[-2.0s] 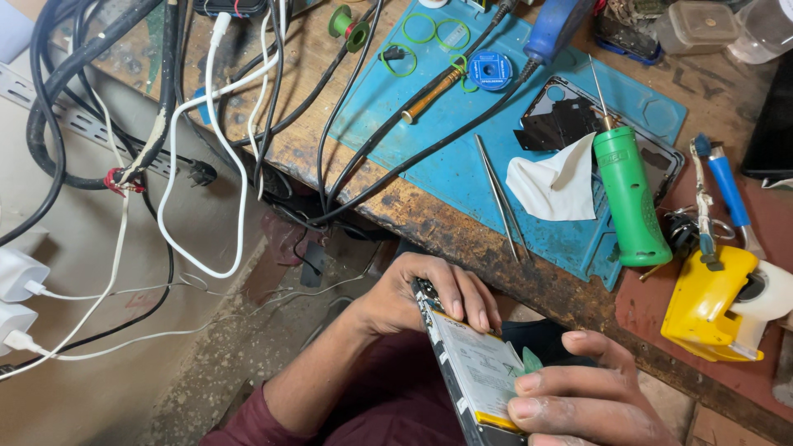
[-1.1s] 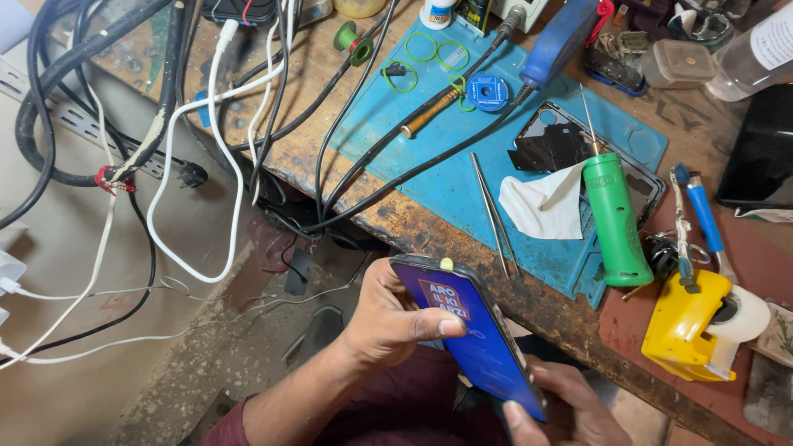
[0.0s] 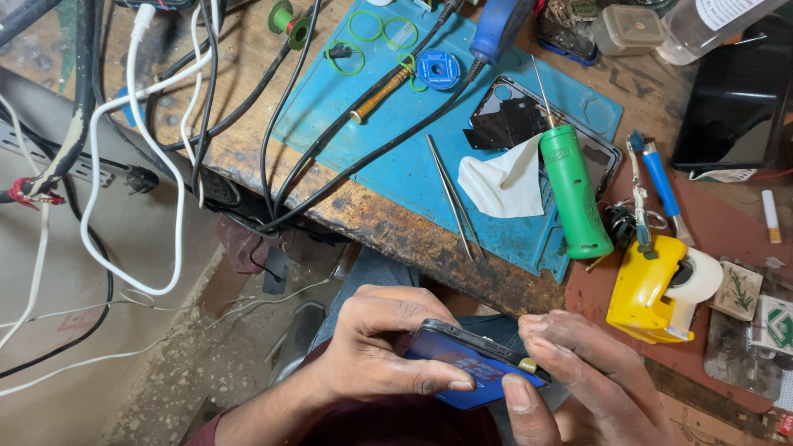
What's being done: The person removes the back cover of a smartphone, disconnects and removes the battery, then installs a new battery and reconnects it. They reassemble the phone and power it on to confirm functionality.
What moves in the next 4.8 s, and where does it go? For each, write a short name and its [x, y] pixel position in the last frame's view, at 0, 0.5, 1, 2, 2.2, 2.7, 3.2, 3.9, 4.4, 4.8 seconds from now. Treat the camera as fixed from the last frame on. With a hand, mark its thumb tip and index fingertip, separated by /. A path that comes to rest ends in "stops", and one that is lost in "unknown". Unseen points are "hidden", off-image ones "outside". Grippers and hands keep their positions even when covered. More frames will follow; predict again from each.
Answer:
smartphone with printed screen film: [477, 365] [477, 367] [468, 379] [463, 381] [463, 375] [460, 377] [448, 337] [464, 339] [508, 239] [486, 225]
left hand: [456, 391]/[457, 340] [457, 392]/[459, 344] [452, 401]/[458, 350] [458, 382]/[478, 339] [463, 375]/[480, 334] [461, 362]/[475, 332] [446, 322]/[452, 288] [398, 330]/[451, 291] [484, 264]/[503, 200] [467, 241]/[482, 187]
right hand: [514, 379]/[540, 348] [515, 390]/[545, 345] [511, 418]/[538, 379] [562, 385]/[547, 339] [556, 383]/[549, 334] [522, 402]/[541, 320] [463, 394]/[479, 328] [466, 367]/[472, 330] [498, 287]/[504, 254] [543, 310]/[519, 262]

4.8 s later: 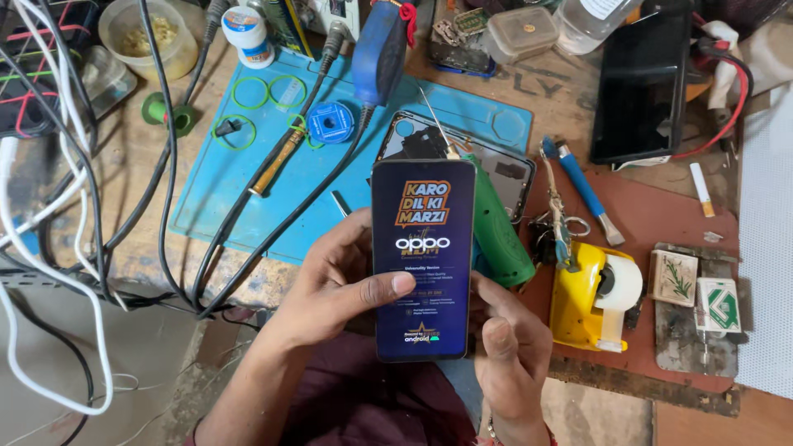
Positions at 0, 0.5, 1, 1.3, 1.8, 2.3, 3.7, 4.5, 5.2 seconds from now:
smartphone with printed screen film: [423, 260] [405, 258] [424, 256] [429, 257] [428, 263] [307, 252] [344, 240] stops
black smartphone: [642, 84] [642, 84] [645, 75] [670, 58] [695, 75] [722, 93] [648, 88] [658, 87] [651, 86]
left hand: [404, 284]/[414, 220] [391, 277]/[399, 206] [408, 274]/[416, 204] [410, 275]/[419, 205] [409, 284]/[417, 209] [295, 264]/[305, 195] [330, 245]/[333, 199] stops
right hand: [498, 331]/[476, 278] [578, 346]/[589, 300] [657, 107]/[687, 107] [689, 89]/[687, 84] [700, 82]/[703, 62] [774, 68]/[719, 50] [673, 96]/[681, 70] [765, 87]/[685, 43] [676, 70]/[678, 60]

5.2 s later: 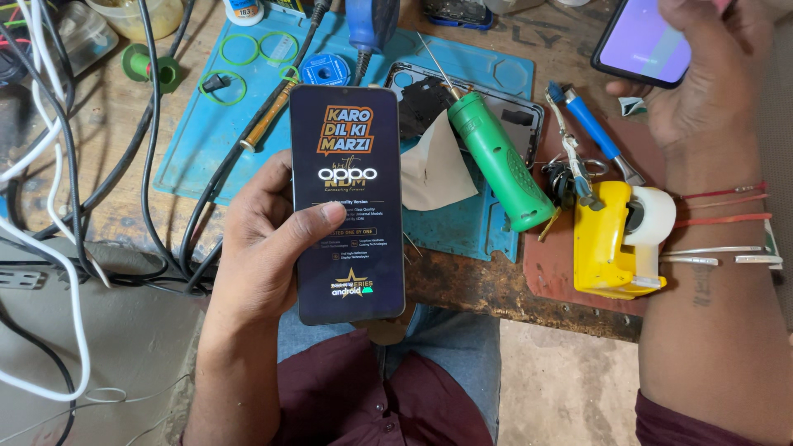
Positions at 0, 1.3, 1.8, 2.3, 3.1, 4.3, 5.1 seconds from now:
black smartphone: [652, 31] [655, 28] [644, 33] [656, 53] [673, 53] [641, 52] [650, 42]
right hand: [676, 13]/[677, 6] [740, 9]/outside [739, 6]/outside outside outside [697, 6]/outside [760, 3]/outside

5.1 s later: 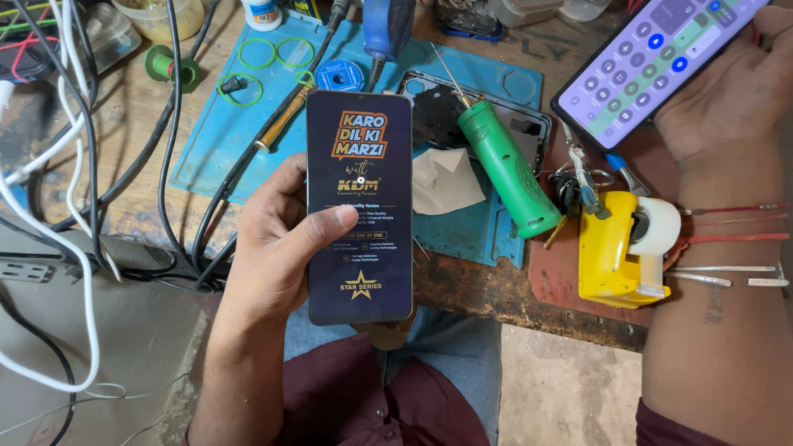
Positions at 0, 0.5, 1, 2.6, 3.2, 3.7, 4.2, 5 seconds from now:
smartphone with printed screen film: [361, 208] [359, 208] [360, 208] [375, 207] stops
black smartphone: [657, 57] [655, 55] [652, 57] [620, 12] [621, 8] outside outside outside
left hand: [347, 212]/[347, 165] [347, 213]/[345, 162] [346, 213]/[347, 164] [364, 213]/[366, 160] stops
right hand: [766, 23]/outside [754, 24]/outside [750, 25]/outside outside outside outside [598, 9]/outside [595, 10]/outside

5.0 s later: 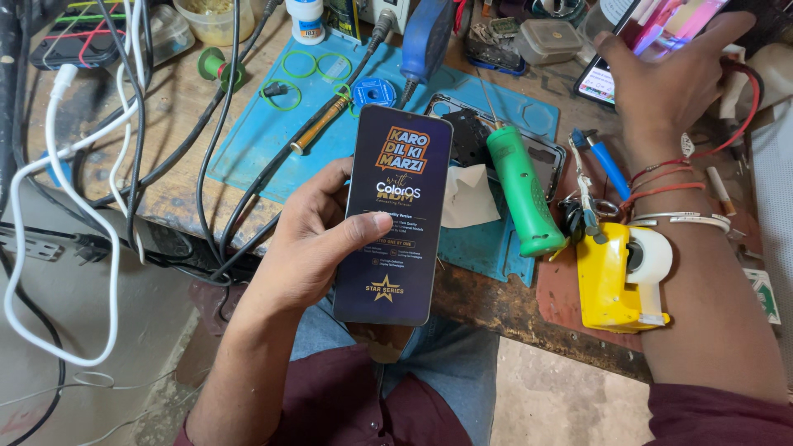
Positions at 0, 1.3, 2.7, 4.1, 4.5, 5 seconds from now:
left hand: [383, 220]/[386, 172] [376, 216]/[382, 171] stops
right hand: [609, 57]/[726, 14] [712, 15]/[742, 16] [764, 4]/[771, 16] [708, 58]/[727, 45] [715, 56]/[742, 49] [642, 69]/[701, 43]

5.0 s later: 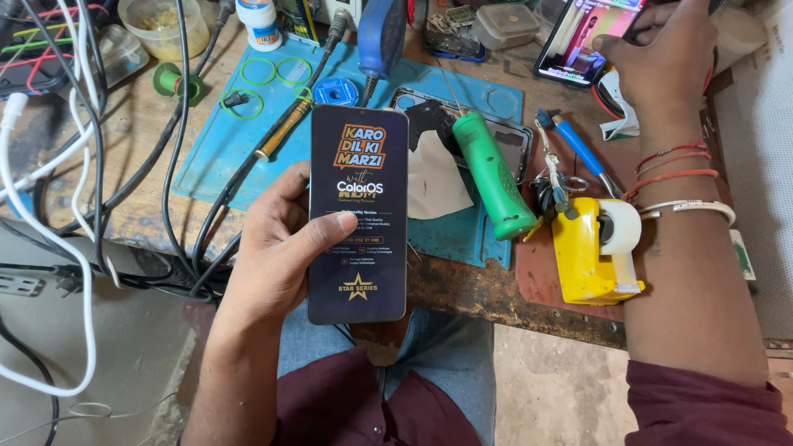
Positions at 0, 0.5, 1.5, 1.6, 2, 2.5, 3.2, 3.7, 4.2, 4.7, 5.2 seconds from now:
smartphone with printed screen film: [358, 216] [355, 215] [372, 217] [373, 217] [384, 222] [376, 224] [379, 223] [367, 226] [362, 220] [316, 221] [299, 220]
left hand: [347, 218]/[347, 173] [344, 218]/[342, 172] [360, 219]/[362, 173] [361, 220]/[363, 171] [373, 235]/[377, 175] [363, 234]/[365, 179] [365, 241]/[365, 178] [356, 239]/[355, 176] [349, 232]/[350, 172] [300, 218]/[309, 169] [284, 213]/[297, 167]

